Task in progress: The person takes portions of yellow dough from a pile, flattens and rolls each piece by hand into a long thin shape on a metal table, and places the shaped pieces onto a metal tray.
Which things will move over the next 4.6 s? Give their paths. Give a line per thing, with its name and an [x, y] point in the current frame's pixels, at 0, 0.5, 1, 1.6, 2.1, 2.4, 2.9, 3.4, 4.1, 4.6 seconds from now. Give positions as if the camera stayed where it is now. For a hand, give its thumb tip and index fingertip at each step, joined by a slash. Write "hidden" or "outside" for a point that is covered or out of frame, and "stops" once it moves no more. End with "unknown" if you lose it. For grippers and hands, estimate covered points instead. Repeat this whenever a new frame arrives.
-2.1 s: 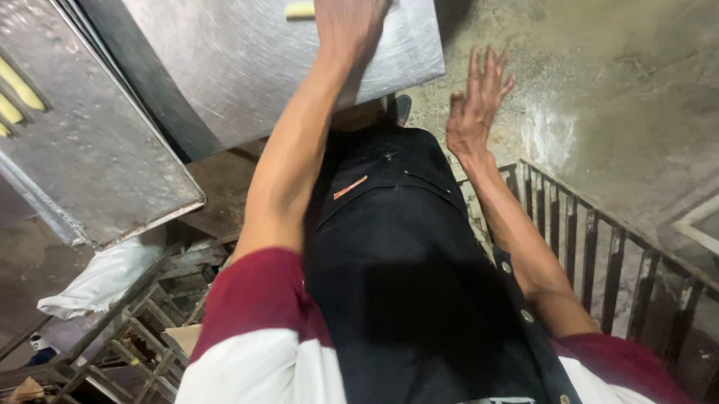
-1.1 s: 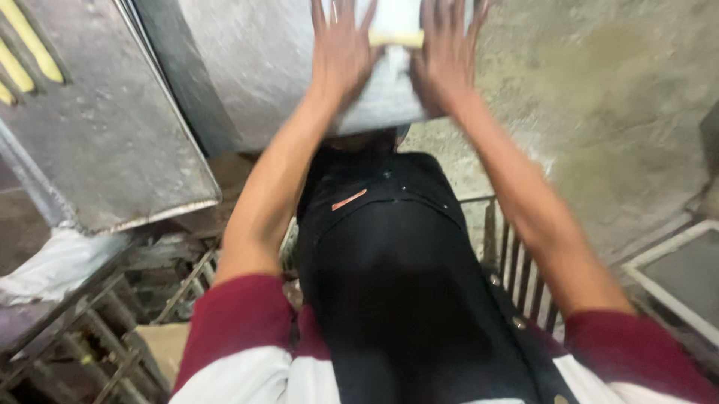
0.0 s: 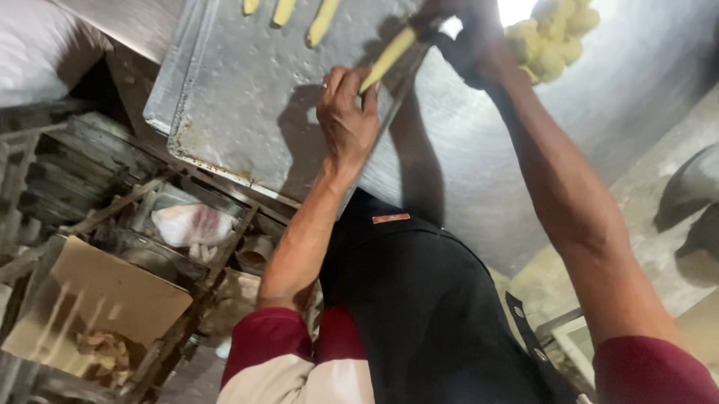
yellow dough strip: [390, 56] [366, 15] [352, 48] stops
yellow dough piece: hidden hidden hidden hidden [466, 112] [477, 231] [496, 241] [476, 233] stops
yellow dough strip: [324, 19] [324, 19] [324, 19] [324, 19] [324, 19] [324, 19] [324, 19] [324, 19] [314, 18] [314, 31]
left hand: [376, 87]/[370, 78] [355, 52]/[344, 42] [344, 44]/[330, 30] [457, 80]/[439, 87] [472, 115]/[461, 109] [486, 234]/[485, 224] [513, 249]/[510, 229] [358, 145]/[351, 141] [303, 54]/[292, 48] [268, 34]/[256, 24]
right hand: [428, 40]/[427, 26] [397, 10]/[395, 5] [446, 59]/[448, 42] [524, 217]/[551, 210] [534, 224]/[549, 219] [511, 224]/[491, 220] [519, 228]/[506, 236] [483, 142]/[486, 142] outside [337, 3]/outside

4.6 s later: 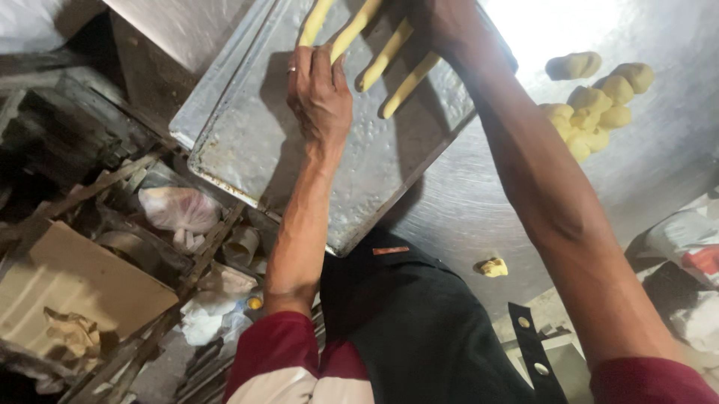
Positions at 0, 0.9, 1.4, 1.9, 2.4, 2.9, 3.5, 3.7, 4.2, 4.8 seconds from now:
yellow dough piece: [493, 267] [493, 267] [512, 279] [505, 297] [526, 283] [500, 283] [494, 275] [485, 268] [500, 281] [487, 269]
yellow dough strip: [353, 29] [365, 52] stops
left hand: [343, 58]/[333, 46] [360, 79]/[351, 69] [523, 273]/[511, 261] [530, 313]/[527, 302] [522, 299]/[526, 293] [530, 298]/[544, 280] [518, 294]/[530, 267] [502, 295]/[522, 274] [538, 297]/[546, 261] [491, 268]/[501, 265]
right hand: [411, 25]/[411, 9] [550, 113]/[556, 104] [531, 288]/[526, 282] [530, 296]/[503, 289] [544, 313]/[523, 282] [496, 333]/[486, 324] [467, 299]/[476, 292] [456, 294]/[466, 284] [465, 300]/[480, 288] [500, 276]/[502, 274]

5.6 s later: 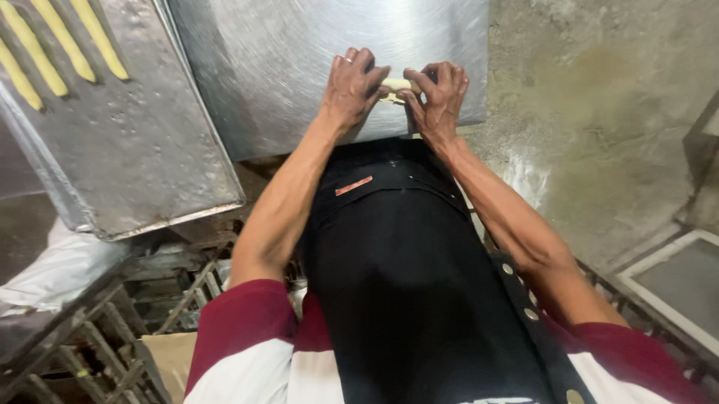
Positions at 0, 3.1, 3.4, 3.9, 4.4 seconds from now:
yellow dough piece: [394, 88] [419, 80] [418, 103] [403, 86] [424, 87]
left hand: [390, 92]/[385, 72] [415, 90]/[412, 55] [447, 124]/[422, 73] [442, 99]/[425, 49] [450, 110]/[440, 62]
right hand: [397, 94]/[410, 75] [419, 96]/[434, 48] [488, 141]/[507, 109] [498, 190]/[506, 180] [477, 128]/[485, 101]

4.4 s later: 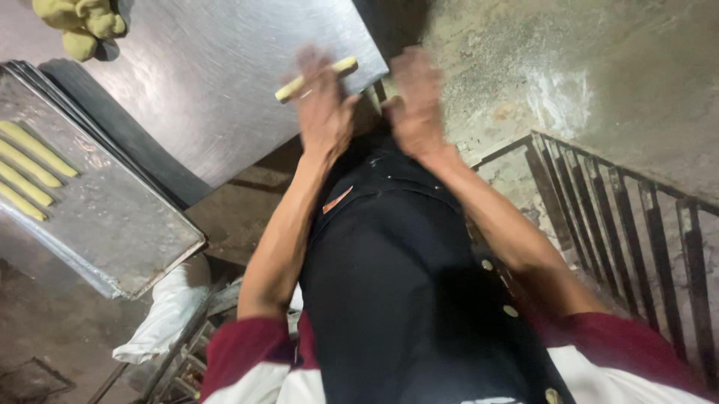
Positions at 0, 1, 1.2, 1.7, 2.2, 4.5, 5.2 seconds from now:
yellow dough strip: [37, 148] [37, 148] [37, 148] [37, 148] [37, 148] [256, 51] [274, 99]
yellow dough piece: [317, 79] [333, 89] [336, 89] [83, 109] [20, 114] [65, 143] [65, 143]
left hand: [357, 90]/[321, 45] [320, 118]/[298, 87] [311, 115]/[311, 102] [108, 134]/[101, 133] [49, 152]/[36, 160] [261, 65]/[234, 30] [257, 121]/[254, 117]
right hand: [393, 98]/[396, 61] [372, 96]/[360, 61] [365, 86]/[352, 74] [45, 63]/[41, 68] outside unknown

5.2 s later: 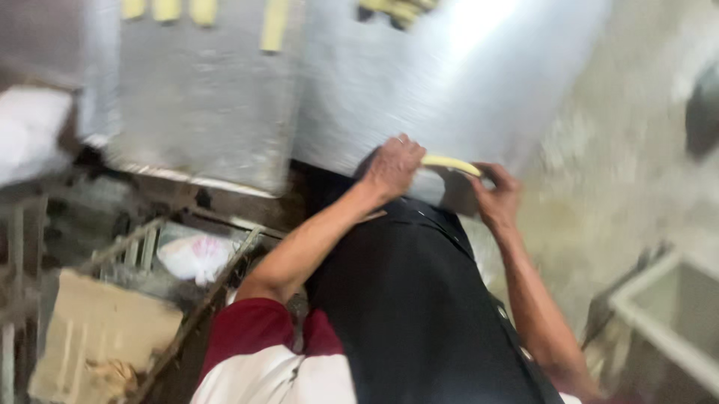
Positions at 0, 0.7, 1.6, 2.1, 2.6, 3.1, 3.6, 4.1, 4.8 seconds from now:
yellow dough strip: [444, 164] outside outside stops
yellow dough strip: [203, 11] [203, 11] outside [439, 174] [454, 117] [430, 182] [445, 152] [443, 147] [434, 160]
left hand: [415, 160]/[416, 156] [239, 6]/outside outside [420, 166]/[425, 160] [453, 109]/[456, 70] [428, 202]/[431, 166] [443, 154]/[448, 115] [413, 112]/[409, 81] [428, 186]/[437, 154]
right hand: [466, 173]/[471, 160] outside outside [463, 185]/[461, 172] [464, 99]/[494, 85] [423, 198]/[440, 170] [453, 155]/[478, 129] [482, 162]/[498, 138] [431, 179]/[452, 158]

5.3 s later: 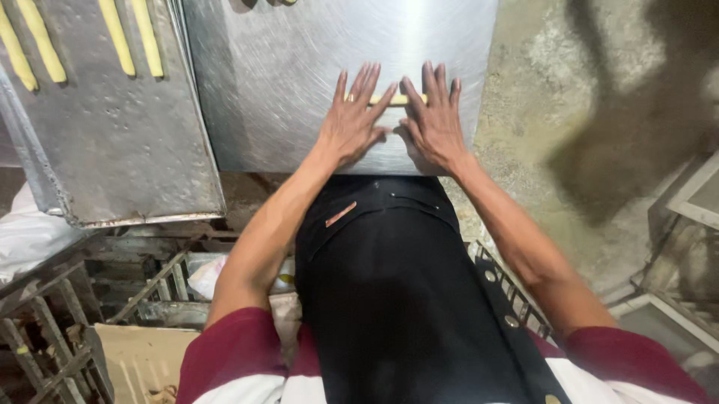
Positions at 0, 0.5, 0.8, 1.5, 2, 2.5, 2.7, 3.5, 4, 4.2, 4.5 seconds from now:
yellow dough strip: [395, 100] [390, 101] [280, 81] outside [76, 32] stops
yellow dough strip: [42, 38] [42, 38] [42, 38] [42, 38] outside [277, 80] [338, 114] [379, 108] [373, 128] [365, 139] [261, 107]
left hand: [391, 125]/[393, 74] [356, 109]/[356, 106] [264, 104]/[257, 99] [65, 41]/[55, 42] [34, 37]/[20, 37] [255, 92]/[260, 96] [320, 117]/[322, 110] [372, 128]/[358, 79] [348, 137]/[348, 124] [340, 137]/[343, 139] [253, 123]/[250, 115]
right hand: [402, 109]/[406, 68] [424, 107]/[418, 90] [304, 64]/[300, 48] outside outside [313, 63]/[305, 55] [373, 119]/[362, 105] [366, 133]/[369, 84] [402, 137]/[399, 122] [391, 136]/[388, 123] [301, 85]/[298, 79]

